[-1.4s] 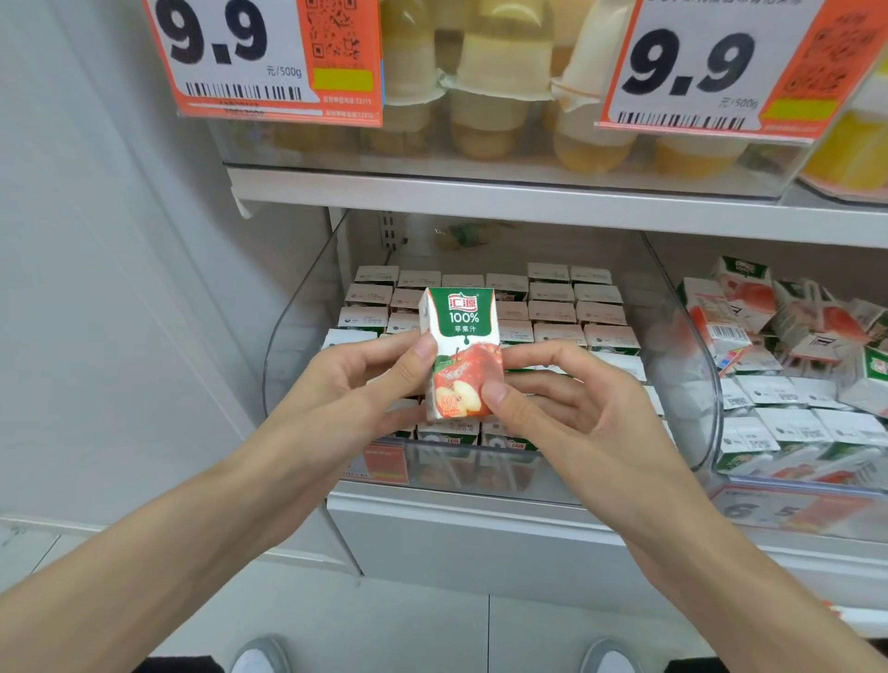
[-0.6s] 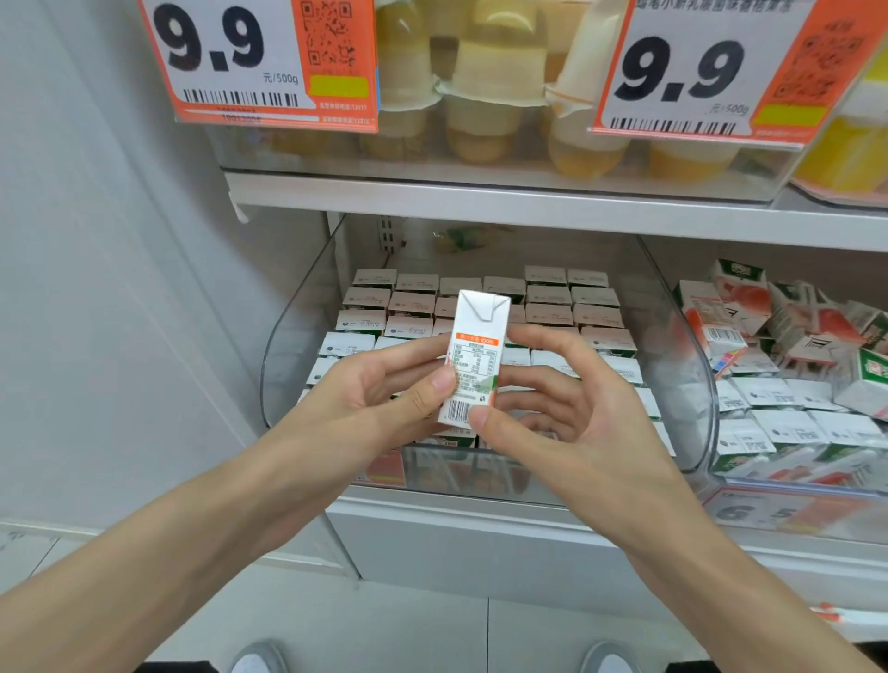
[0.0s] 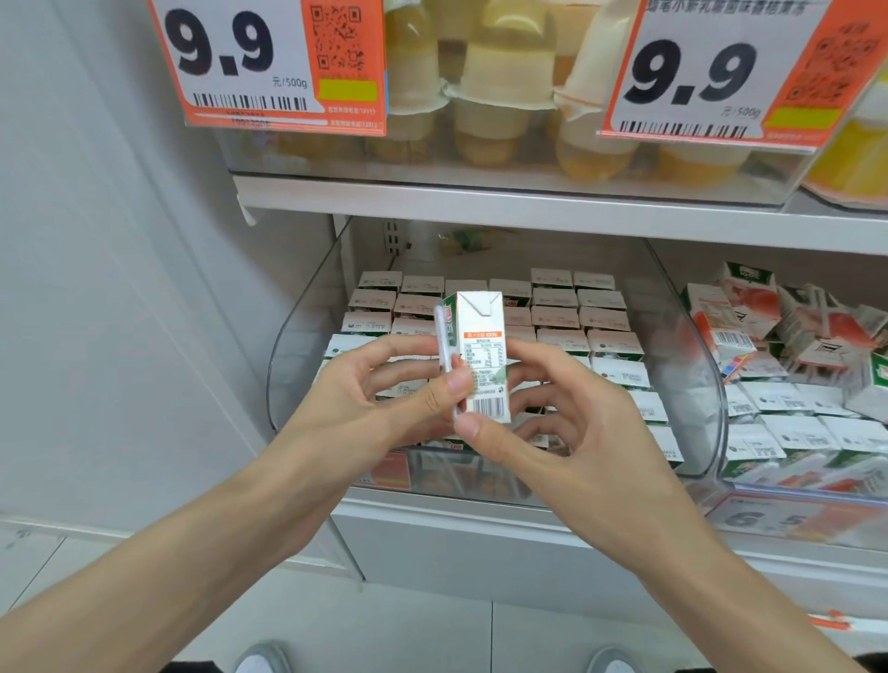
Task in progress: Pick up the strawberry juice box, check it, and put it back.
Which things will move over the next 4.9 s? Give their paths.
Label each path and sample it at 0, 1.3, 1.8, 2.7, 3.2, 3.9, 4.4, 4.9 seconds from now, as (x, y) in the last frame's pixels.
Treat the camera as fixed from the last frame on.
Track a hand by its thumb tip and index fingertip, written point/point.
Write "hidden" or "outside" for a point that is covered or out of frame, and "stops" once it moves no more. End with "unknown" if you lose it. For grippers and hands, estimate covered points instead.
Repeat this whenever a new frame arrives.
red apple juice box: (475, 357) (471, 351) (473, 354) (466, 353) (474, 361) (500, 362) (496, 367) (495, 367)
left hand: (461, 382)/(456, 347) (451, 357)/(460, 333) (457, 378)/(458, 328) (444, 358)/(440, 330) (467, 392)/(471, 335) (451, 350)/(477, 304) (447, 355)/(473, 329) (449, 349)/(482, 318)
right hand: (464, 421)/(473, 345) (493, 395)/(494, 334) (483, 395)/(496, 340) (473, 409)/(488, 346) (479, 403)/(490, 350) (533, 343)/(531, 330) (543, 326)/(510, 349) (545, 332)/(515, 341)

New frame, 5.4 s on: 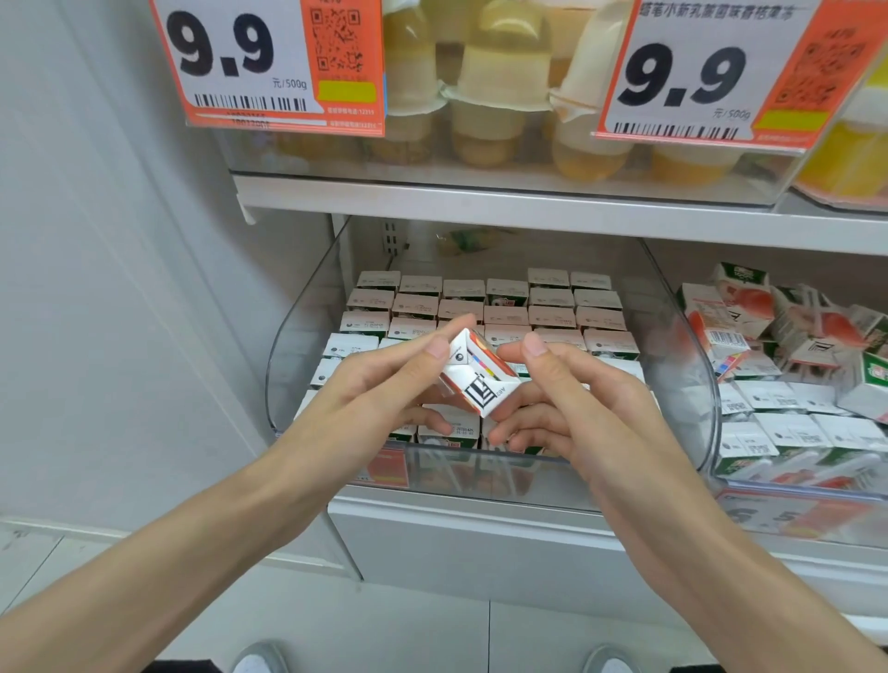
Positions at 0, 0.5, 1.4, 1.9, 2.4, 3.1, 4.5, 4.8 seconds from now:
red apple juice box: (480, 372) (493, 351) (465, 368) (516, 375) (596, 398) (561, 444) stops
red apple juice box: (664, 444) (664, 444) (664, 444) (664, 444) (664, 444) (664, 444) (682, 413) (659, 375)
left hand: (439, 346)/(477, 319) (466, 388)/(461, 301) (475, 411)/(462, 342) (506, 414)/(497, 338) (589, 409)/(586, 354) (586, 464)/(578, 426) (651, 412)/(659, 376) (590, 446)/(605, 342)
right hand: (536, 339)/(496, 351) (501, 365)/(512, 325) (486, 415)/(486, 350) (529, 387)/(525, 329) (620, 402)/(612, 356) (636, 461)/(645, 426) (670, 433)/(659, 382) (645, 381)/(641, 330)

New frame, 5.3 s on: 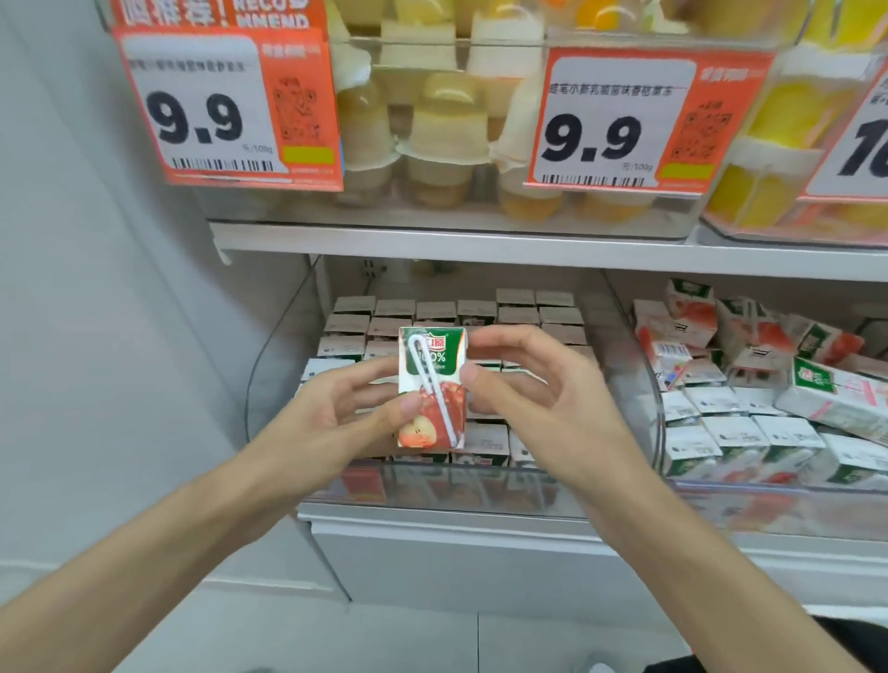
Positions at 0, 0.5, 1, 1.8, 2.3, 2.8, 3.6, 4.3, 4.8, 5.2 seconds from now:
red apple juice box: (431, 389) (422, 397) (425, 382) (424, 387) (439, 377) (425, 381) (428, 394) (425, 415) (430, 410) (433, 396)
left hand: (421, 402)/(441, 361) (398, 388)/(434, 377) (418, 388)/(453, 376) (411, 381)/(421, 378) (406, 395)/(418, 358) (417, 393)/(416, 392) (416, 398)/(416, 357) (413, 374)/(452, 388) (414, 367)/(441, 392) (415, 371)/(418, 413)
right hand: (464, 371)/(468, 347) (452, 392)/(459, 369) (435, 423)/(438, 361) (421, 431)/(422, 379) (453, 409)/(462, 359) (447, 404)/(452, 354) (448, 396)/(427, 366) (465, 365)/(436, 364) (468, 362)/(426, 376) (434, 413)/(433, 364)

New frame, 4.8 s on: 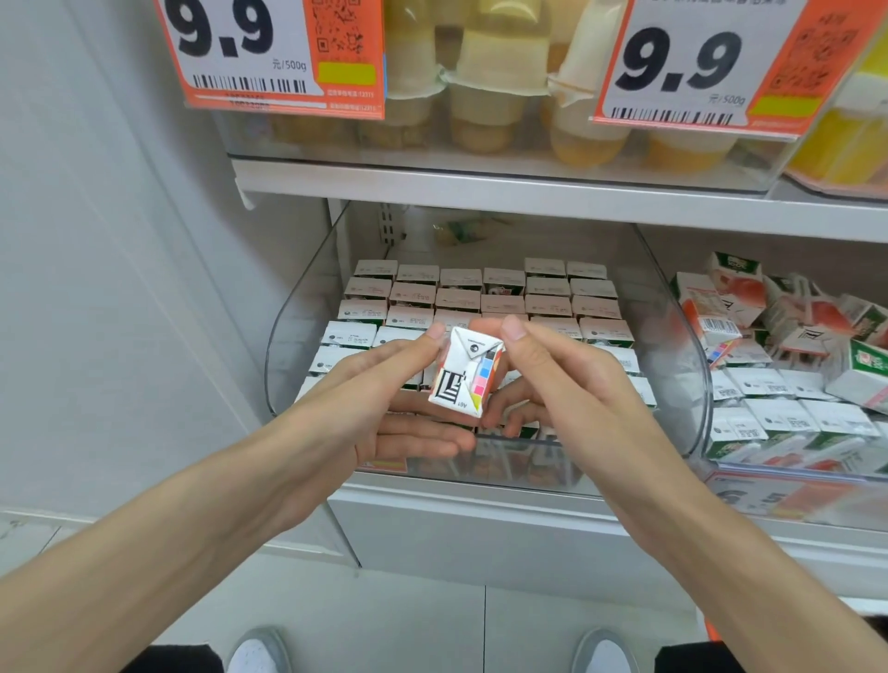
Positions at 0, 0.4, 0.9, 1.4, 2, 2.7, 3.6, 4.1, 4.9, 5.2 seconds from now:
red apple juice box: (466, 373) (474, 356) (467, 362) (486, 360) (459, 332) (472, 344) (468, 325) (483, 348) (478, 343) (521, 346)
left hand: (450, 327)/(472, 359) (449, 332)/(446, 380) (449, 384)/(458, 294) (452, 400)/(475, 288) (465, 359)/(467, 281) (454, 357)/(458, 334) (470, 362)/(479, 307) (469, 369)/(432, 245) (485, 362)/(492, 319) (513, 350)/(510, 294)
right hand: (513, 322)/(462, 338) (474, 376)/(471, 325) (489, 363)/(494, 297) (511, 332)/(501, 310) (499, 397)/(476, 309) (497, 341)/(487, 302) (501, 370)/(481, 315) (507, 333)/(496, 343) (495, 364)/(492, 319) (533, 354)/(530, 313)

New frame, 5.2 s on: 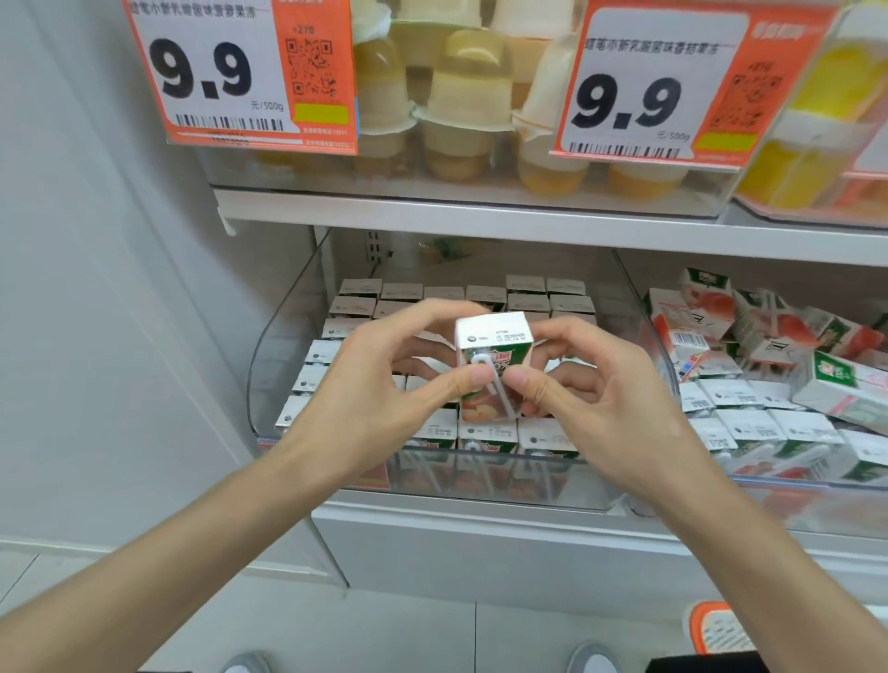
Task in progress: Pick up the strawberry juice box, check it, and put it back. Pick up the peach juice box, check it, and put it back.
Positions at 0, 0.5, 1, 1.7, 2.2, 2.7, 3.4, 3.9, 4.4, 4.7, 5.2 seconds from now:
red apple juice box: (494, 365) (645, 394) (631, 448) stops
peach juice box marked 08: hidden hidden (619, 405) (600, 407) (570, 385) (423, 386) (418, 369) (432, 372) (425, 368) (436, 363) (430, 374)
left hand: (488, 368)/(486, 313) (631, 394)/(630, 354) (621, 456)/(615, 423) (587, 417)/(582, 390) (562, 380)/(554, 345) (403, 390)/(435, 366) (402, 364)/(448, 367) (410, 381)/(424, 347) (410, 365)/(431, 362) (401, 364)/(425, 360) (422, 375)/(449, 357)
right hand: (508, 372)/(506, 332) (685, 348)/(631, 335) (654, 353)/(608, 347) (649, 357)/(614, 341) (572, 378)/(570, 332) (453, 382)/(464, 362) (440, 391)/(437, 362) (448, 396)/(452, 356) (446, 381)/(453, 340) (458, 381)/(462, 356) (443, 399)/(441, 344)

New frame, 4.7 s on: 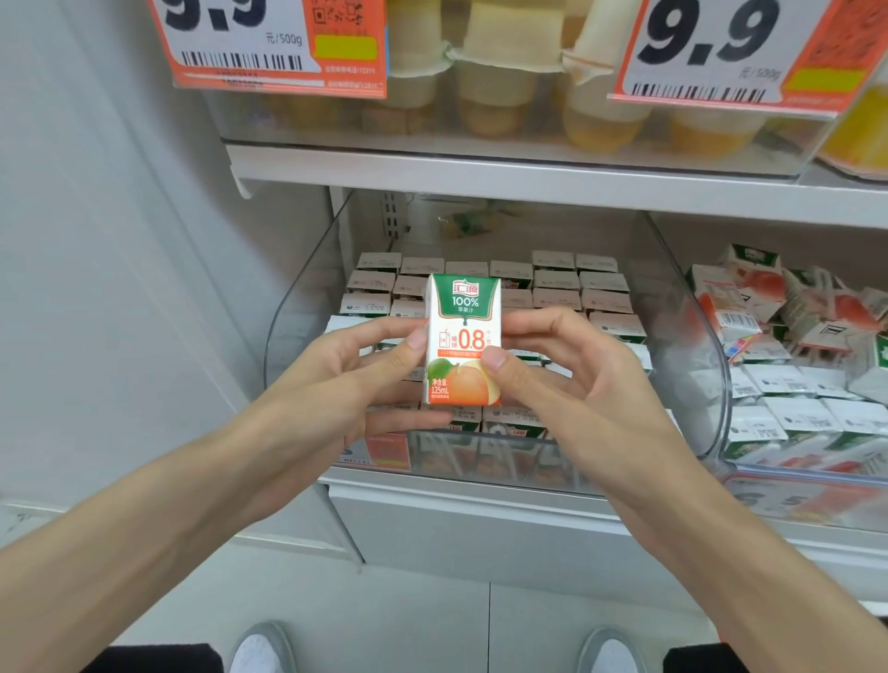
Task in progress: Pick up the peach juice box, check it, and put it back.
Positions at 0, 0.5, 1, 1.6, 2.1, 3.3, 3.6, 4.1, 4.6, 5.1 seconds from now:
peach juice box marked 08: (463, 340) (459, 351) (459, 353) (466, 348) (462, 347) (468, 346) (487, 355) (478, 352) (462, 342) (462, 336)
left hand: (426, 340)/(450, 337) (449, 352)/(477, 334) (449, 356)/(451, 340) (437, 345)/(456, 307) (452, 358)/(480, 326) (433, 336)/(462, 339) (441, 329)/(464, 374) (442, 328)/(467, 376) (445, 389)/(446, 321) (441, 345)/(443, 295)
right hand: (488, 359)/(491, 333) (473, 379)/(470, 320) (456, 380)/(453, 340) (490, 361)/(489, 333) (480, 356)/(472, 338) (495, 347)/(494, 318) (516, 310)/(496, 308) (502, 320)/(488, 306) (479, 395)/(484, 337) (500, 358)/(481, 314)

